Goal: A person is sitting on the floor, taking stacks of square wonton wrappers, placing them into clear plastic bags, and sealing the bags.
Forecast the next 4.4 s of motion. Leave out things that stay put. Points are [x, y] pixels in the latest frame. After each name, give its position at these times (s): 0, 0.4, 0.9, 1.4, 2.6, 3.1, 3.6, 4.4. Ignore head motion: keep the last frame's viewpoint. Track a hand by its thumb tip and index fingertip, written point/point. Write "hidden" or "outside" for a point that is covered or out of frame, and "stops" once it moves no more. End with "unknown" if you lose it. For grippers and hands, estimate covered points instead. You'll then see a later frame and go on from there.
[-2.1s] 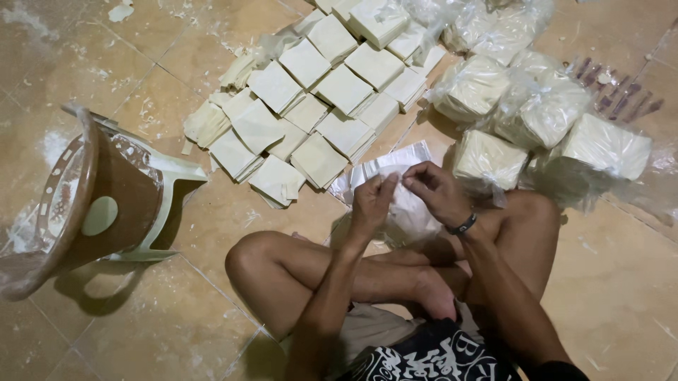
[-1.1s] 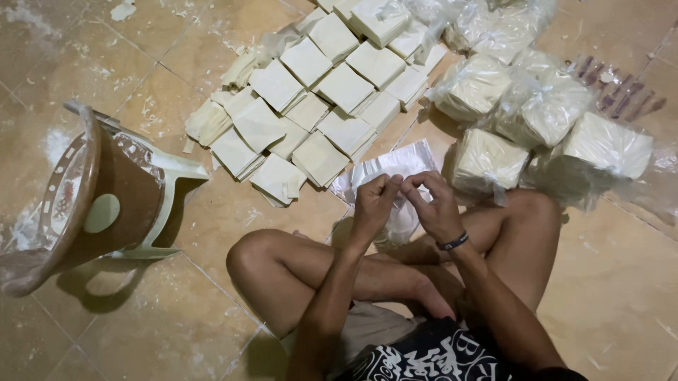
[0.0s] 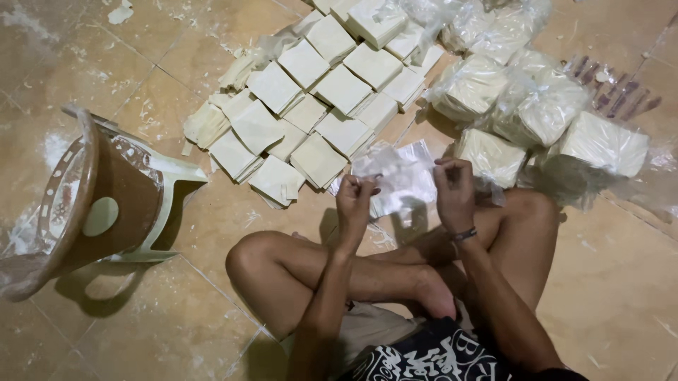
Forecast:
clear plastic bag: [400, 182] [392, 187] [396, 187] [397, 184] [397, 178] [394, 182] [384, 179] [384, 179]
left hand: [375, 180]/[365, 187] [390, 186]/[386, 178] [397, 184]/[382, 172] [371, 183]/[363, 185] [390, 190]/[388, 181] [378, 177]/[379, 173] [342, 124]/[334, 130] [337, 83]/[337, 114]
right hand: [440, 165]/[447, 167] [395, 197]/[394, 180] [402, 183]/[407, 186] [431, 167]/[430, 173] [380, 208]/[380, 196] [411, 178]/[425, 169] [406, 165]/[408, 164] [360, 103]/[375, 106]

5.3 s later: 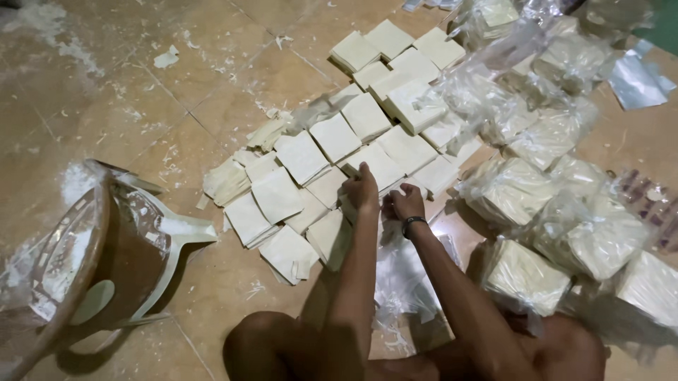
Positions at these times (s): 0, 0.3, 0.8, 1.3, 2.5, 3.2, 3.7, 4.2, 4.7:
clear plastic bag: [403, 273] [403, 273] [403, 273] [403, 273] [403, 273] [391, 289] [400, 289] [402, 292] [386, 294]
stack of square wonton wrappers: [375, 166] [375, 163] [371, 168] [419, 252] [464, 332] [427, 326] [440, 319] [441, 313] [421, 314]
left hand: [364, 161]/[356, 177] [370, 150]/[371, 174] [369, 161]/[363, 184] [421, 261]/[399, 241] [417, 323]/[394, 300] [402, 321]/[398, 313] [405, 327]/[404, 320] [415, 351]/[406, 339] [405, 330]/[403, 324]
right hand: [383, 193]/[396, 186] [388, 192]/[391, 194] [395, 187]/[388, 192] [431, 235]/[407, 240] [460, 332]/[456, 318] [423, 327]/[407, 329] [427, 325]/[445, 310] [427, 316]/[448, 308] [419, 336]/[434, 309]

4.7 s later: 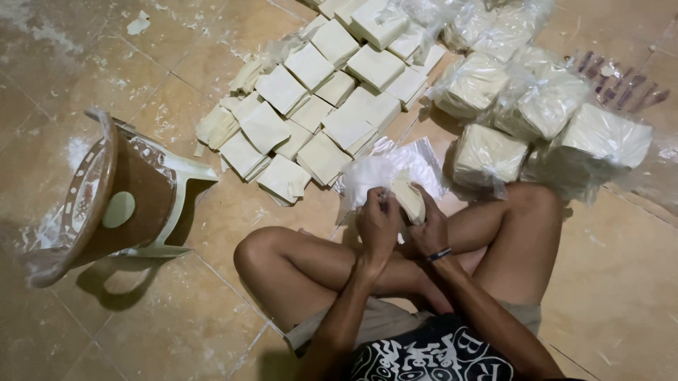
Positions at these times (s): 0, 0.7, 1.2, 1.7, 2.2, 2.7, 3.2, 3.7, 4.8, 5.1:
clear plastic bag: [373, 180] [388, 175] [390, 177] [391, 190] [396, 183] [405, 184] [395, 186] [403, 197] [392, 189] [397, 183]
stack of square wonton wrappers: [408, 199] [419, 193] [422, 190] [414, 198] [428, 196] [426, 184] [408, 187] [402, 191] [385, 179] [388, 173]
left hand: [389, 195]/[387, 192] [423, 214]/[399, 204] [413, 225]/[407, 228] [401, 195]/[399, 187] [445, 205]/[427, 185] [423, 240]/[421, 236] [451, 205]/[444, 169] [485, 216]/[474, 220] [413, 236]/[402, 223] [420, 237]/[404, 221]
right hand: [407, 212]/[415, 186] [413, 196]/[419, 198] [422, 186]/[413, 186] [408, 213]/[415, 188] [420, 204]/[422, 195] [433, 190]/[430, 183] [426, 185]/[434, 171] [452, 205]/[464, 193] [388, 163]/[404, 174] [403, 166]/[422, 173]

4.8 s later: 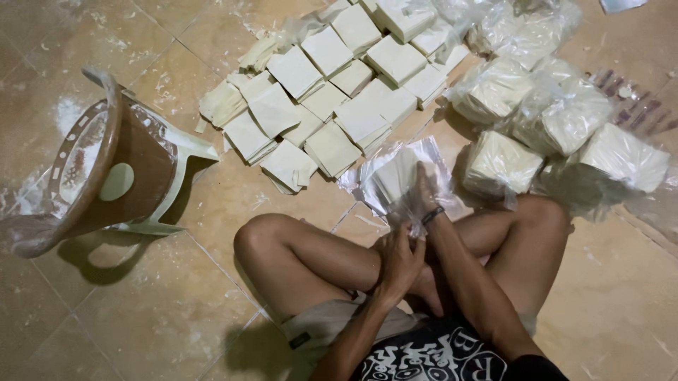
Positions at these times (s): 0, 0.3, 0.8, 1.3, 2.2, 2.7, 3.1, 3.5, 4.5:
clear plastic bag: [403, 186] [408, 181] [410, 181] [415, 182] [411, 171] [412, 171] [410, 172] [407, 175] [405, 175]
stack of square wonton wrappers: [399, 176] [402, 170] [415, 168] stops
left hand: [425, 238]/[414, 222] [431, 239]/[416, 221] [411, 227]/[401, 232] [420, 211]/[413, 212] [402, 172]/[409, 166] [413, 182]/[416, 161] [414, 182]/[416, 173] [421, 180]/[423, 179] [423, 181]/[424, 186]
right hand: [401, 159]/[413, 172] [415, 164]/[432, 173] [428, 189]/[437, 188] [441, 212]/[446, 211] [429, 173]/[423, 162] [421, 188]/[416, 181] [417, 180]/[417, 176] [421, 173]/[424, 168] [419, 189]/[425, 178]

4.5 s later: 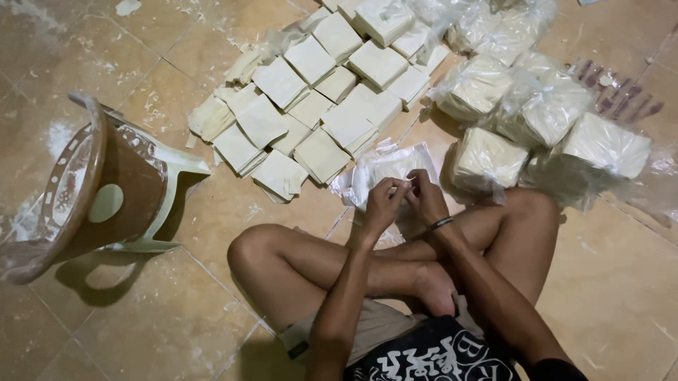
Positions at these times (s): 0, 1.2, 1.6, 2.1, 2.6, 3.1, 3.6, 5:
clear plastic bag: [390, 178] [399, 183] [403, 181] [400, 184] [395, 178] [386, 177] [381, 173] [388, 174]
stack of square wonton wrappers: [390, 173] [399, 179] [405, 178] [404, 182] [399, 177] [386, 176] [380, 172] [389, 172]
left hand: [406, 183]/[408, 187] [404, 222]/[400, 225] [412, 204]/[407, 208] [405, 205]/[404, 214] [386, 186]/[394, 195] [381, 198]/[375, 190] [377, 198]/[380, 201] [379, 185]/[382, 193]
right hand: [405, 190]/[410, 179] [418, 173]/[420, 174] [427, 171]/[430, 175] [422, 174]/[424, 177] [406, 196]/[407, 195] [379, 187]/[382, 186] [374, 184]/[376, 180] [392, 184]/[389, 182]

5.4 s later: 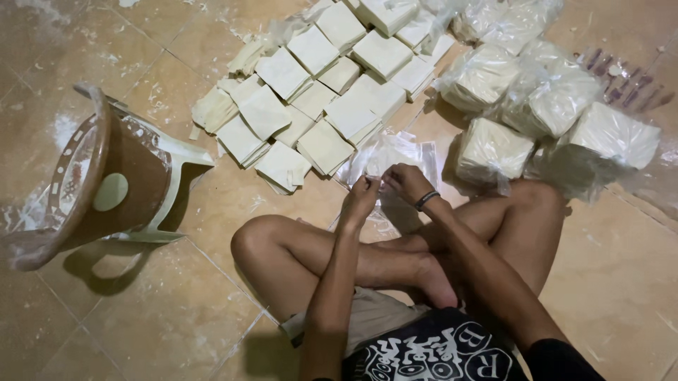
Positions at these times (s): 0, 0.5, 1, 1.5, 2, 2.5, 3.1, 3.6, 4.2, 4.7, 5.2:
left hand: [380, 178]/[379, 185] [379, 183]/[380, 193] [375, 185]/[376, 188] [378, 188]/[379, 190] [379, 189]/[380, 193] [394, 202]/[384, 187] [390, 211]/[388, 199] [385, 193]/[383, 191] [391, 190]/[385, 192] [382, 192]/[376, 195] [388, 164]/[367, 168]
right hand: [386, 179]/[385, 177] [385, 194]/[387, 192] [384, 189]/[387, 189] [384, 191]/[388, 190] [382, 189]/[385, 191] [387, 186]/[388, 188] [385, 187]/[386, 191] [389, 192]/[387, 190] [387, 197]/[387, 188] [397, 194]/[397, 192] [398, 168]/[416, 178]

